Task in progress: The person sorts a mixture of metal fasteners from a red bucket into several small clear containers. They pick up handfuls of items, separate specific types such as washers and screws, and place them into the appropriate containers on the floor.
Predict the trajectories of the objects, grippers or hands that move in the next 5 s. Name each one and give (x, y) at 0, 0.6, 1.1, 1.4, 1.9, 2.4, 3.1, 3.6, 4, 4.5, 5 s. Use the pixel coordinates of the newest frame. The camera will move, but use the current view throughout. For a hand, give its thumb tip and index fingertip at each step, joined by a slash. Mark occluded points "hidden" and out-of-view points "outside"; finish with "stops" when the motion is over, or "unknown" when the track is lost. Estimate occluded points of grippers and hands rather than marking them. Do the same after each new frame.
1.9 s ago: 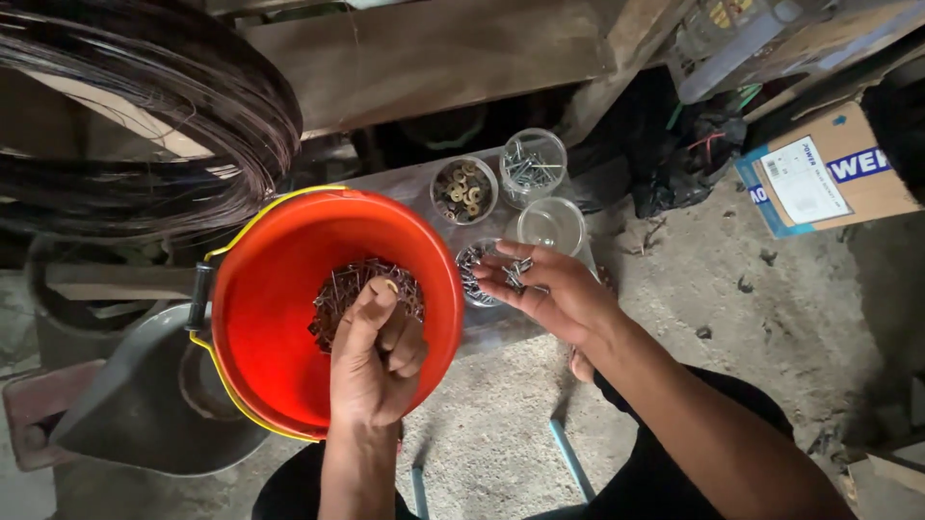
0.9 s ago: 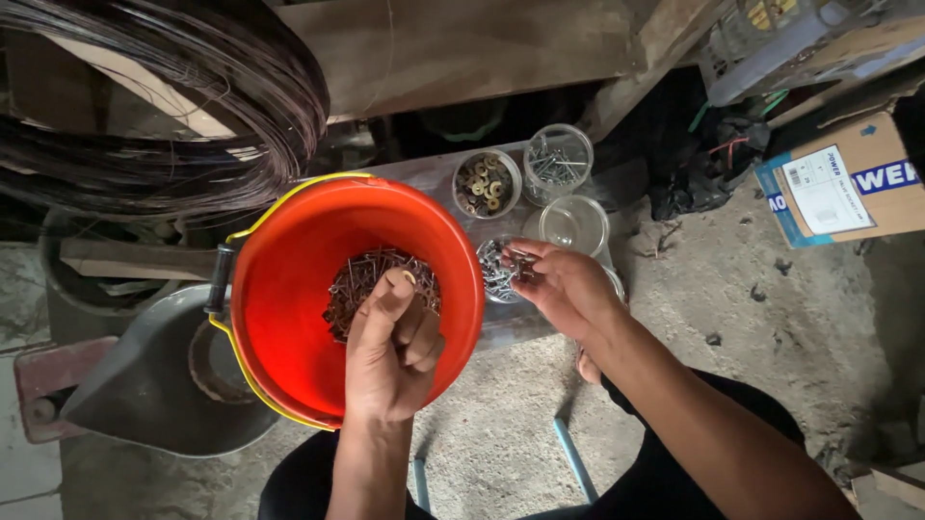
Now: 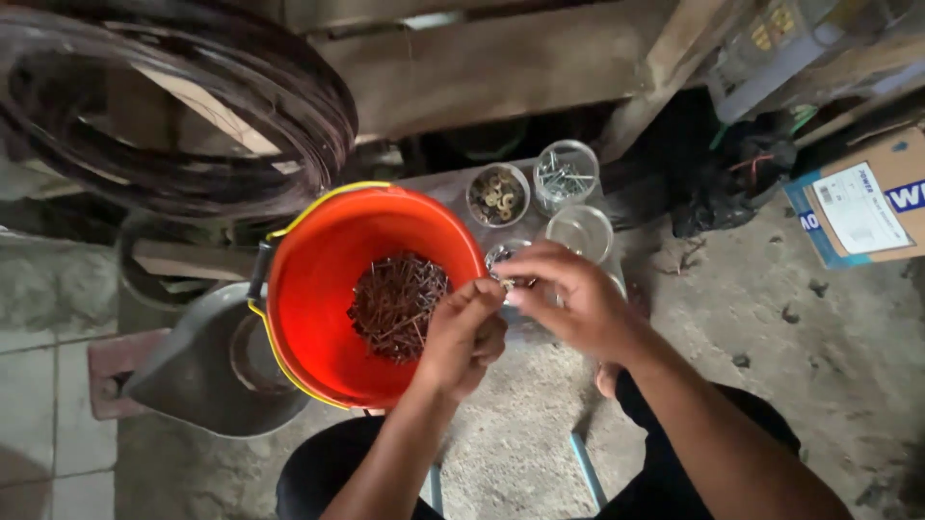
brass washers: (506, 286) (457, 299) (461, 302) (460, 299) (469, 308) (480, 306) (529, 200) (495, 205) hidden hidden hidden
few thin nails: hidden (459, 315) (449, 312) (448, 314) hidden hidden (461, 312) (426, 296) hidden hidden hidden
left hand: (498, 290)/(496, 298) (408, 259)/(460, 246) (376, 266)/(458, 233) (383, 265)/(466, 234) (441, 269)/(486, 243) (450, 272)/(493, 248) (429, 268)/(473, 242) (379, 253)/(427, 224) (392, 272)/(459, 220) (363, 249)/(383, 215) (302, 262)/(301, 247)
right hand: (508, 301)/(495, 269) (528, 281)/(516, 272) (476, 317)/(460, 287) (465, 315)/(454, 278) (472, 304)/(456, 281) (476, 312)/(469, 299) (531, 199)/(528, 186) (510, 192)/(509, 177) (483, 250)/(451, 252) (516, 240)/(491, 228) (524, 277)/(500, 264)

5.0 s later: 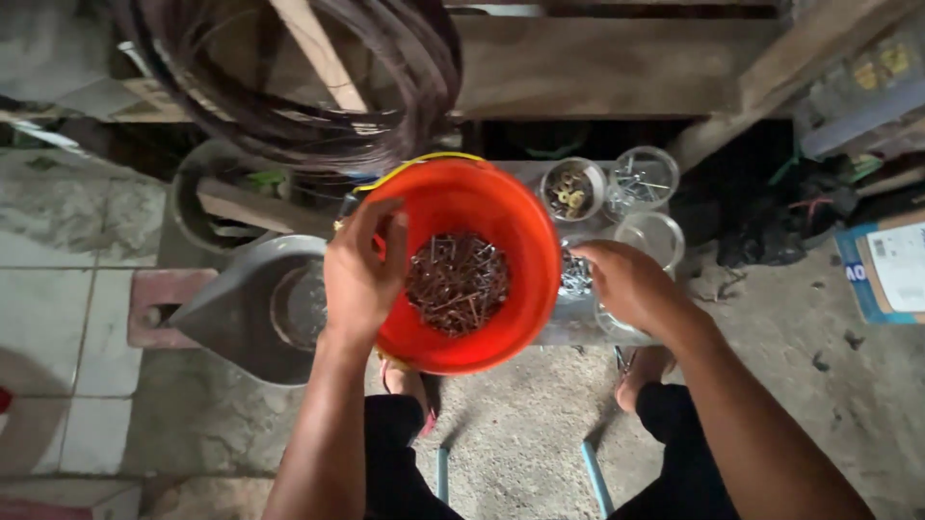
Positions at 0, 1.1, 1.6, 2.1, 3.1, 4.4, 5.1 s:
left hand: (400, 216)/(400, 201) (342, 292)/(318, 274) (317, 244)/(303, 222) (592, 345)/(603, 302) (539, 332)/(551, 301) (573, 397)/(592, 379) (565, 433)/(545, 345)
right hand: (596, 272)/(572, 255) (558, 235)/(552, 192) (683, 253)/(697, 218) (672, 259)/(679, 225) (662, 254)/(670, 232) (425, 321)/(422, 303) (439, 334)/(429, 298)

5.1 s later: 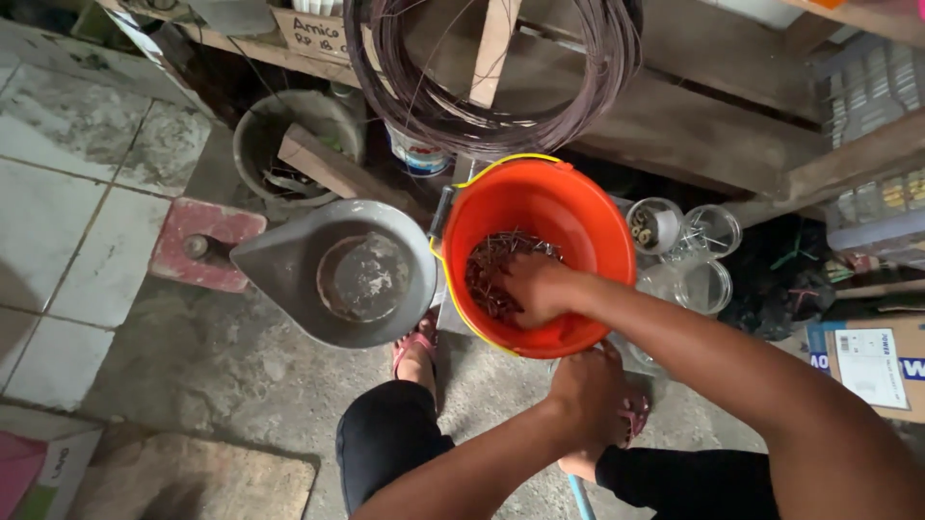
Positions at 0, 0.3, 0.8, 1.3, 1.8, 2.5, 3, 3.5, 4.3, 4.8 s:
left hand: (623, 436)/(610, 352) (613, 424)/(600, 345) (603, 378)/(606, 355) (615, 429)/(609, 345) (607, 377)/(605, 349) (611, 362)/(610, 355) (610, 356)/(610, 353) (610, 355)/(609, 350) (614, 491)/(602, 449) unknown
right hand: (512, 321)/(502, 287) (504, 318)/(496, 283) (502, 315)/(507, 293) (507, 317)/(506, 290) (503, 315)/(508, 293) (509, 316)/(518, 298) (502, 314)/(518, 296) (507, 318)/(520, 305) (503, 310)/(505, 318) (506, 276)/(515, 281)

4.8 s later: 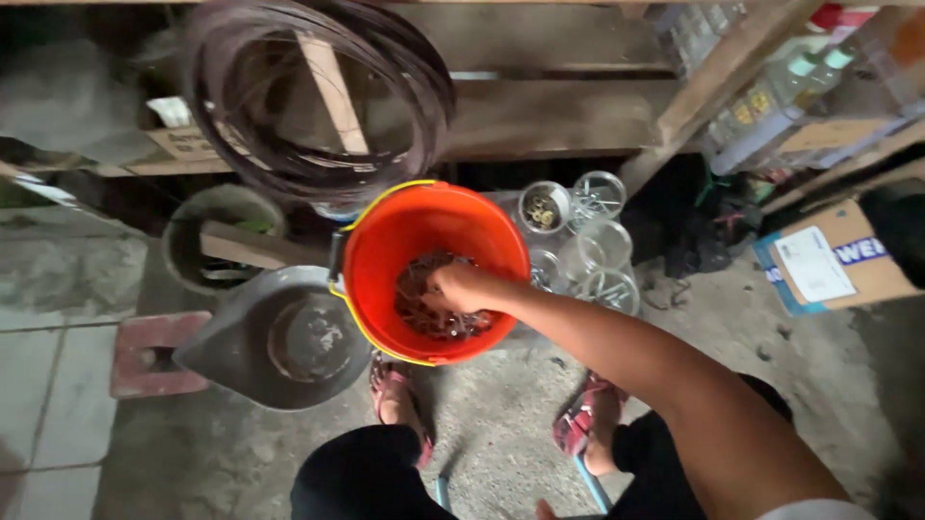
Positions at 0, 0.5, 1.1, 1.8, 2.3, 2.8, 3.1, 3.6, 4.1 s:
handful of mixed silver fasteners: (448, 313) (434, 297) (452, 264) (457, 265) (467, 259) (470, 262) (468, 268) (457, 269) (470, 273)
right hand: (424, 302)/(438, 303) (412, 254)/(420, 272) (458, 229)/(453, 242) (479, 234)/(465, 239) (491, 223)/(467, 225) (499, 220)/(471, 223) (522, 213)/(497, 218) (531, 207)/(499, 201) (507, 238)/(507, 225)

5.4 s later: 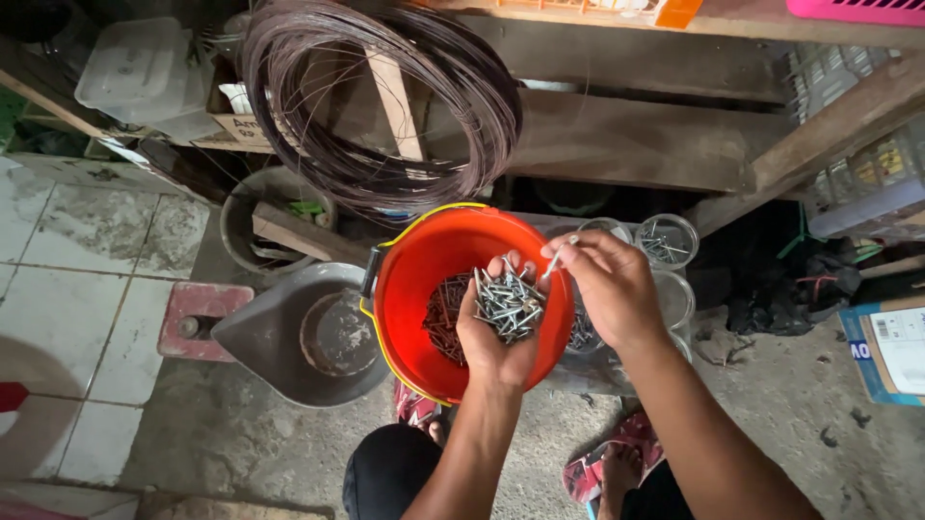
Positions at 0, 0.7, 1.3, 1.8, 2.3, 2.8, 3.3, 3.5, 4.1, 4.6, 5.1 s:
handful of mixed silver fasteners: (509, 303) (501, 303) (500, 300) (492, 300) (507, 307) (517, 311) (507, 308) (499, 303) (491, 299) stops
small bunch of long silver screws: (555, 260) (559, 284) (569, 254) (580, 263) (579, 258) (564, 268) (580, 252) (581, 278) (563, 288) (556, 301) (544, 311)
left hand: (475, 277)/(500, 259) (469, 274)/(492, 254) (467, 276)/(490, 257) (459, 277)/(481, 257) (473, 281)/(498, 261) (486, 281)/(512, 268) (475, 278)/(501, 262) (467, 274)/(490, 257) (457, 274)/(479, 253) (459, 273)/(482, 253) (465, 276)/(487, 255)
right hand: (559, 248)/(553, 239) (532, 287)/(525, 278) (559, 258)/(560, 247) (578, 246)/(558, 250) (564, 243)/(557, 243) (525, 265)/(519, 256) (577, 230)/(566, 226) (573, 251)/(556, 248) (541, 297)/(537, 280) (509, 304)/(501, 288) (501, 308)/(492, 303)

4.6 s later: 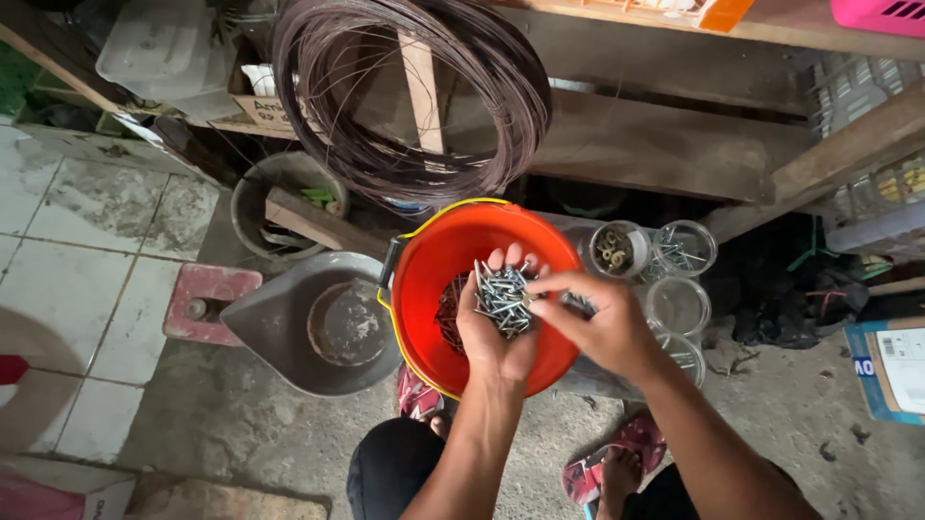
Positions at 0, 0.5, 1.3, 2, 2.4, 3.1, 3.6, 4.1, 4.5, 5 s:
small bunch of long silver screws: (578, 302) (566, 311) (581, 293) (570, 290) (575, 286) (557, 309) (544, 326) (564, 289) (566, 285) (587, 288)
right hand: (531, 303)/(523, 286) (522, 306)/(513, 301) (540, 293)/(534, 285) (532, 294)/(522, 281) (577, 263)/(561, 262) (534, 330)/(513, 324) (532, 338)/(514, 326) (532, 301)/(528, 283) (564, 269)/(555, 259) (584, 256)/(572, 245)

